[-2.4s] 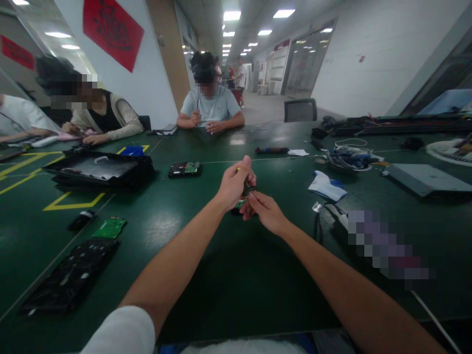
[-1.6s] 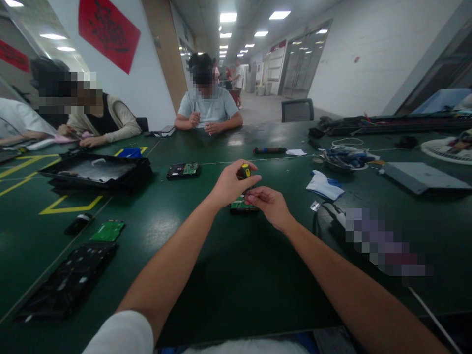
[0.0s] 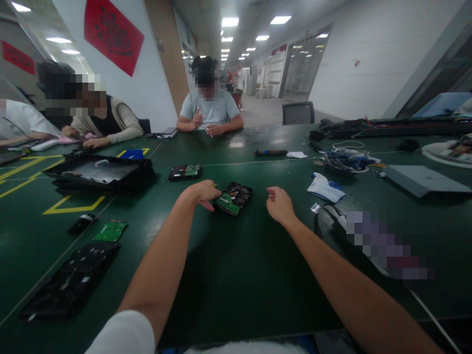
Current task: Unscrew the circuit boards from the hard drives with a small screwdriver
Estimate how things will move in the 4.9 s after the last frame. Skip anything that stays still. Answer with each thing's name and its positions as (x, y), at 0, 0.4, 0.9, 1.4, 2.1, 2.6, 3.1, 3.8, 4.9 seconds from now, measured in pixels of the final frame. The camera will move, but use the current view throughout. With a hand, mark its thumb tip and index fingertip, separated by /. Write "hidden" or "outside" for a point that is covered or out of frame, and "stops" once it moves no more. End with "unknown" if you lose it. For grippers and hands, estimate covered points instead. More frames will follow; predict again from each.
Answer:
small black and yellow screwdriver: (216, 188) (219, 187) (218, 188) (223, 190) (215, 172) (223, 172) (223, 172) (228, 174) (229, 176)
black hard drive with green circuit board: (234, 199) (234, 198) (234, 199) (244, 205) stops
left hand: (223, 196)/(220, 194) (226, 196)/(223, 194) (227, 195)/(222, 192) (237, 196)/(232, 194) (231, 168)/(217, 174) (239, 169)/(230, 170) (236, 168)/(228, 170) (243, 172)/(233, 174) (240, 167)/(237, 176)
right hand: (269, 199)/(265, 188) (247, 195)/(253, 182) (246, 192)/(251, 183) (251, 196)/(253, 193) (240, 228)/(236, 202) (242, 223)/(237, 202) stops

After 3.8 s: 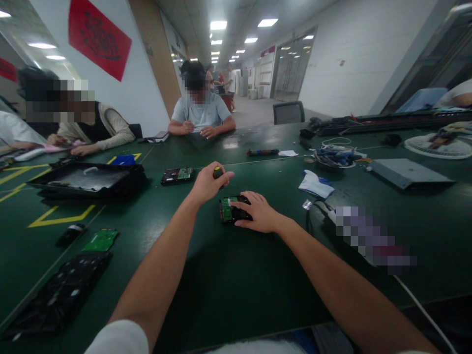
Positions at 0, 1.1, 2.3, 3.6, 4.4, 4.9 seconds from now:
left hand: (233, 173)/(225, 176) (231, 168)/(228, 178) (222, 168)/(229, 173) (225, 169)/(229, 175) (222, 168)/(226, 172) (228, 170)/(229, 174)

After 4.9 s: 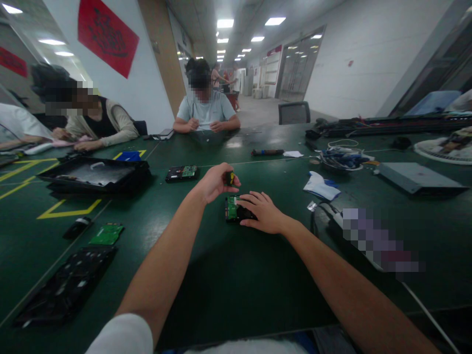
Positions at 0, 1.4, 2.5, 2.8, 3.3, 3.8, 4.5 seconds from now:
left hand: (234, 168)/(234, 172) (230, 168)/(233, 172) (231, 168)/(234, 172) (233, 168)/(235, 174) (231, 168)/(233, 174) (233, 169)/(233, 175) (231, 157)/(231, 174)

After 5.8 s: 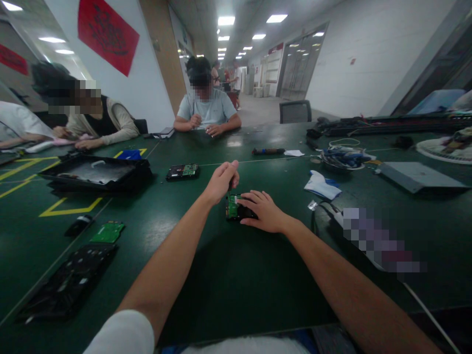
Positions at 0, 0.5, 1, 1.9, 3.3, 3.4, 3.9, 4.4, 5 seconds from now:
left hand: (238, 161)/(235, 180) (247, 165)/(248, 175) (244, 158)/(239, 175) (236, 157)/(234, 171) (240, 161)/(233, 170) (241, 161)/(235, 170) (241, 166)/(236, 173) (239, 159)/(238, 168) (241, 158)/(232, 173)

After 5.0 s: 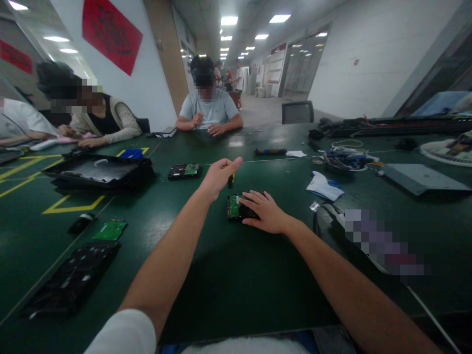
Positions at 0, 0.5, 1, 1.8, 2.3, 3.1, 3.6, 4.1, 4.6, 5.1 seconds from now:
left hand: (244, 158)/(235, 173) (238, 152)/(237, 167) (239, 154)/(233, 168) (234, 150)/(236, 171) (232, 152)/(232, 169) (235, 153)/(235, 170) (239, 155)/(238, 168) (238, 158)/(235, 170) (241, 155)/(238, 173) (251, 163)/(244, 176)

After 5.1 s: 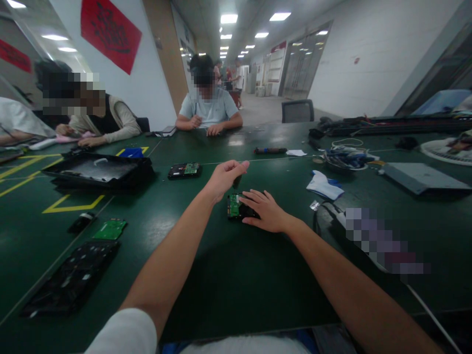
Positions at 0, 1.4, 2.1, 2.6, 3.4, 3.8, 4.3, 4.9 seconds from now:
left hand: (251, 162)/(244, 175) (245, 165)/(239, 174) (238, 159)/(238, 172) (240, 159)/(237, 173) (237, 155)/(236, 172) (237, 157)/(238, 173) (231, 156)/(235, 174) (238, 161)/(234, 172)

